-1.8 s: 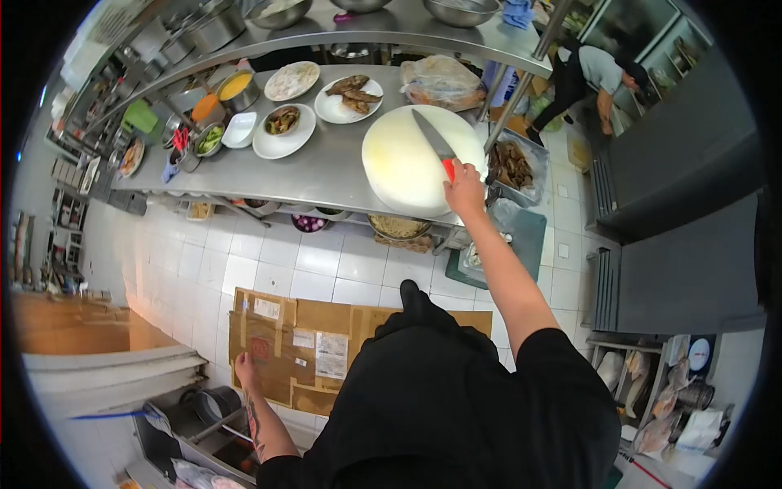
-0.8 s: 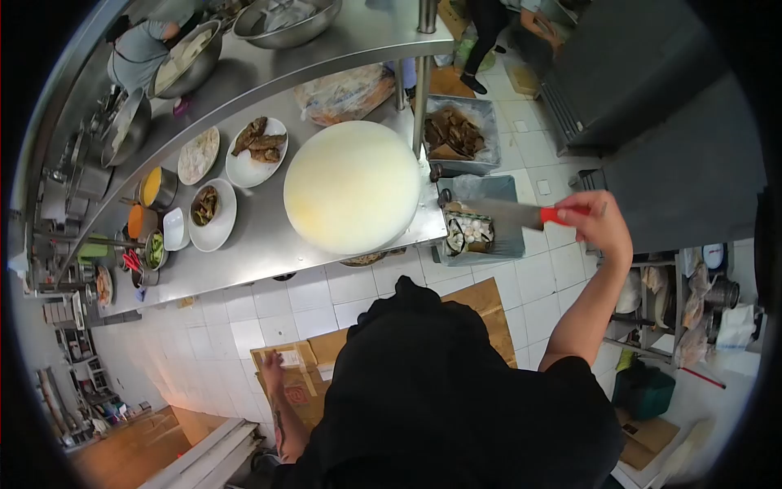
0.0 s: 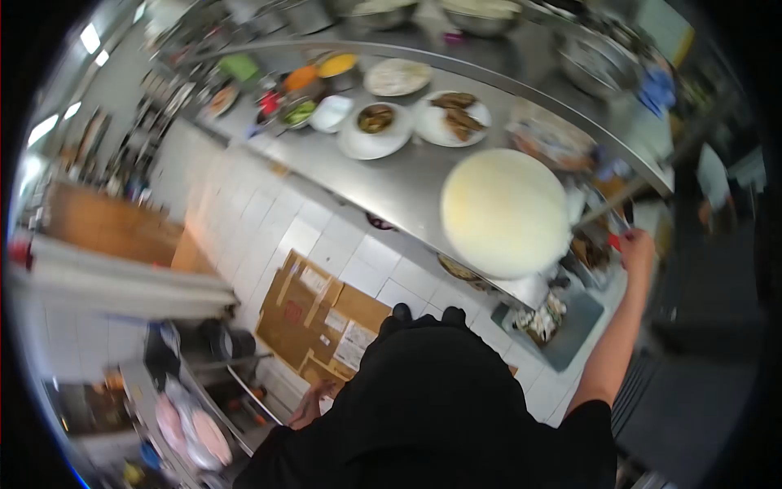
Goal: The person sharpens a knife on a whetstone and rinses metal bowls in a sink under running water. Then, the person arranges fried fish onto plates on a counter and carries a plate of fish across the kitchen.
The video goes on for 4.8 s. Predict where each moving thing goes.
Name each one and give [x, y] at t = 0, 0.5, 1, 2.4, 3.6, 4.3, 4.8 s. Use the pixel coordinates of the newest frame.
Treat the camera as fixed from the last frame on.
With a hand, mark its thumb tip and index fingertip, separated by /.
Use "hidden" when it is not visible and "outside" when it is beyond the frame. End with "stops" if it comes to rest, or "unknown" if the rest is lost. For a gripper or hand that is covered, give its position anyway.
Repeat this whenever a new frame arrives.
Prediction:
red-handled knife: [616, 232] [609, 255] [602, 276] [580, 213] hidden hidden hidden
black-handled wide-blade knife: hidden hidden hidden [539, 252] [250, 378] [177, 421] outside
left hand: [336, 381]/[336, 383] [361, 359]/[361, 355] [342, 377]/[342, 381] [329, 331]/[333, 330] [280, 445]/[282, 440] [239, 468]/[241, 467] outside
right hand: [622, 235]/[625, 236] [608, 198]/[606, 201] [621, 261]/[617, 260] [546, 297]/[545, 292] [253, 378]/[255, 381] [180, 422]/[182, 421] [222, 487]/[223, 486]

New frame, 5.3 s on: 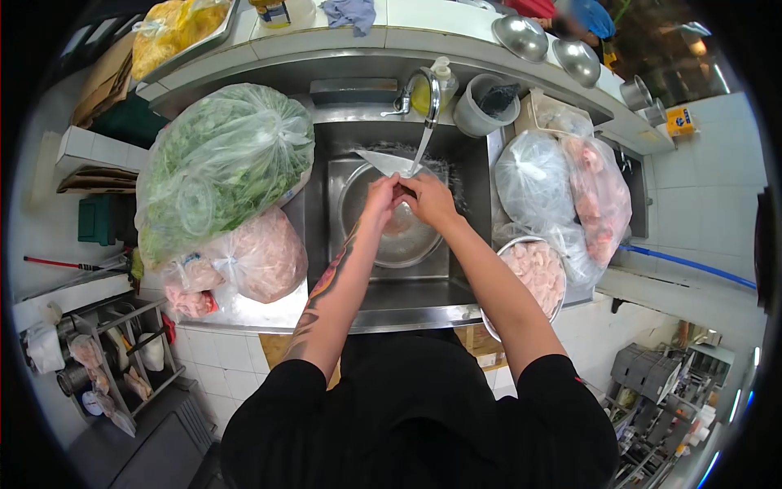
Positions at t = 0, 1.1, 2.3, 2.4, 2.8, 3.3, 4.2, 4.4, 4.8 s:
black-handled wide-blade knife: [393, 165] [415, 179] [411, 174] [421, 185] [433, 191] [418, 222] [453, 255] [456, 258] [474, 246]
gray rectangular whetstone: [352, 90] [352, 90] [352, 90] [352, 90] [352, 90] [356, 95] [415, 182] [408, 177] [397, 206]
left hand: [396, 172]/[400, 176] [377, 176]/[379, 178] [427, 175]/[417, 156] [430, 168]/[418, 148] [383, 142]/[369, 123] [341, 100]/[303, 105] [417, 183]/[414, 178] [406, 165]/[417, 174] [389, 190]/[405, 190]
right hand: [408, 196]/[406, 180] [431, 204]/[443, 192] [430, 198]/[425, 206] [430, 202]/[423, 211] [448, 210]/[440, 222] [428, 241]/[423, 250] [450, 283]/[447, 275] [456, 292]/[453, 283] [480, 281]/[474, 280]

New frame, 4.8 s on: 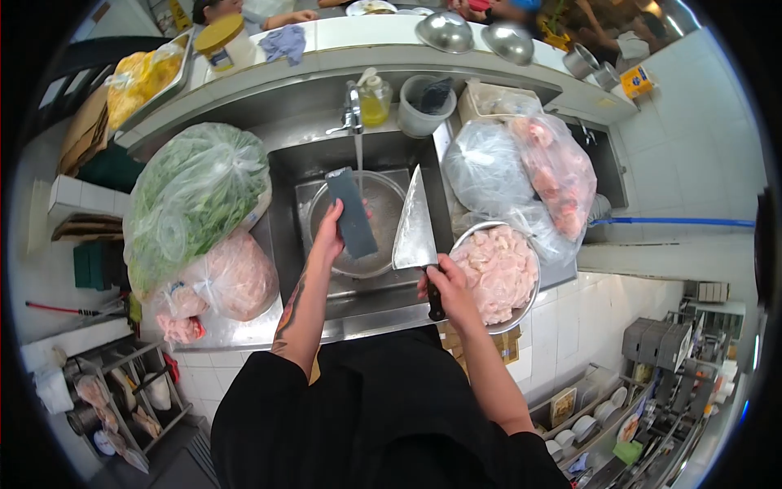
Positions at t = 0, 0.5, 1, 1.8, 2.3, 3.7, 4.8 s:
black-handled wide-blade knife: [417, 235] [376, 246] [378, 272] [380, 341] [369, 326] [351, 334] [283, 310]
gray rectangular whetstone: [352, 214] [321, 206] [333, 265] [300, 322] [289, 320] [270, 354] [270, 354]
left hand: [338, 199]/[356, 197] [310, 200]/[306, 187] [318, 252]/[330, 249] [287, 316]/[286, 315] [274, 314]/[269, 318] [365, 351]/[332, 340] [286, 325]/[262, 317]
right hand: [428, 268]/[424, 268] [389, 265]/[404, 262] [392, 295]/[401, 291] [391, 352]/[399, 353] [382, 334]/[390, 332] [364, 338]/[383, 318] [296, 315]/[310, 301]

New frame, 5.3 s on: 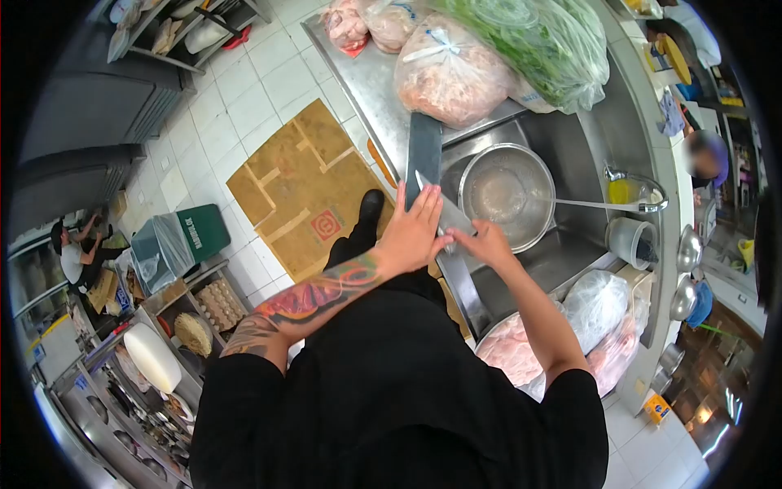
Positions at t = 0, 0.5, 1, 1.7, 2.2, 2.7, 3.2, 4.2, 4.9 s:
black-handled wide-blade knife: [452, 218] [453, 211] [453, 184] [446, 168] [450, 210] [447, 174] [438, 156] [430, 147] [454, 219]
left hand: [450, 237]/[440, 198] [450, 228]/[441, 190] [453, 201]/[441, 163] [427, 173]/[432, 152] [434, 217]/[437, 190] [426, 176]/[433, 156] [415, 152]/[423, 134] [409, 146]/[406, 132] [436, 224]/[433, 205]
right hand: [452, 233]/[469, 229] [455, 228]/[473, 227] [455, 204]/[473, 205] [450, 181]/[462, 184] [454, 227]/[474, 230] [450, 190]/[468, 189] [440, 171]/[462, 173] [433, 163]/[455, 161] [456, 235]/[479, 236]

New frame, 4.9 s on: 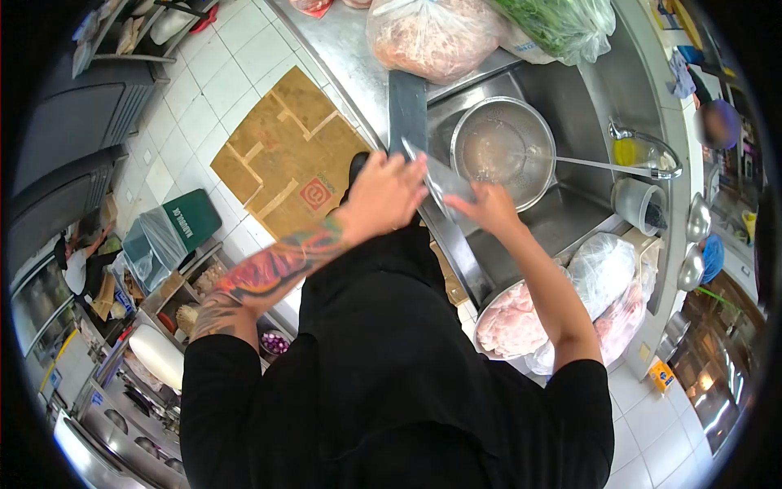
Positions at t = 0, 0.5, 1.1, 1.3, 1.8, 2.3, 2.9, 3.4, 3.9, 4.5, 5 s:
black-handled wide-blade knife: [445, 185] [416, 111] [445, 186] [443, 188] [428, 128] [433, 181] [428, 147] [429, 163] [438, 185] [432, 161] [426, 183]
left hand: [424, 193]/[419, 171] [394, 106]/[394, 91] [415, 215]/[421, 176] [417, 212]/[419, 172] [405, 150]/[407, 115] [405, 193]/[413, 160] [402, 156]/[412, 130] [399, 163]/[410, 140] [410, 189]/[422, 166] [405, 162]/[415, 139] [397, 192]/[404, 161]
right hand: [448, 202]/[474, 201] [423, 124]/[451, 119] [457, 241]/[454, 207] [449, 237]/[450, 207] [432, 178]/[431, 148] [434, 227]/[436, 199] [424, 201]/[431, 170] [423, 212]/[431, 182] [437, 225]/[447, 196] [429, 209]/[439, 182] [436, 228]/[439, 206]

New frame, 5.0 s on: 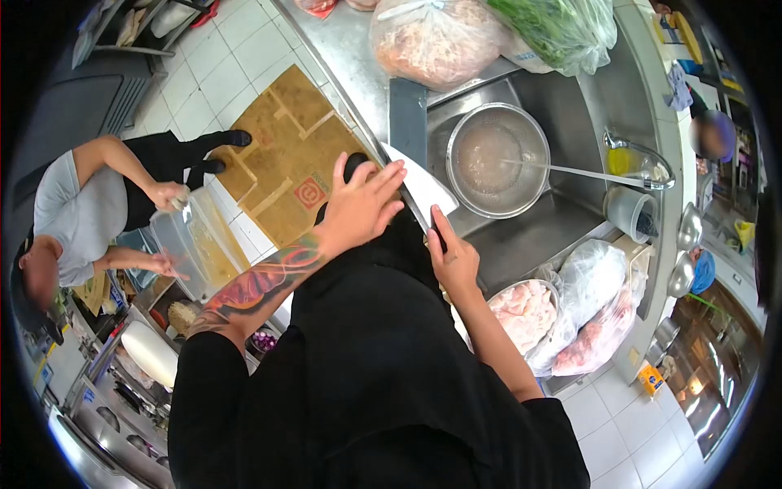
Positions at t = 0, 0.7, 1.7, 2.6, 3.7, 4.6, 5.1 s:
black-handled wide-blade knife: [424, 188] [410, 181] [386, 178] [446, 221] [443, 204] [537, 195] [595, 157]
left hand: [396, 196]/[403, 166] [380, 191]/[387, 162] [351, 190]/[358, 163] [436, 244]/[437, 197] [433, 228]/[430, 187] [461, 216]/[466, 185] [556, 197]/[549, 187]
right hand: [432, 232]/[436, 210] [411, 223]/[418, 197] [389, 219]/[394, 192] [458, 231]/[474, 235] [452, 211]/[474, 216] [549, 206]/[551, 221] [582, 194]/[592, 175]

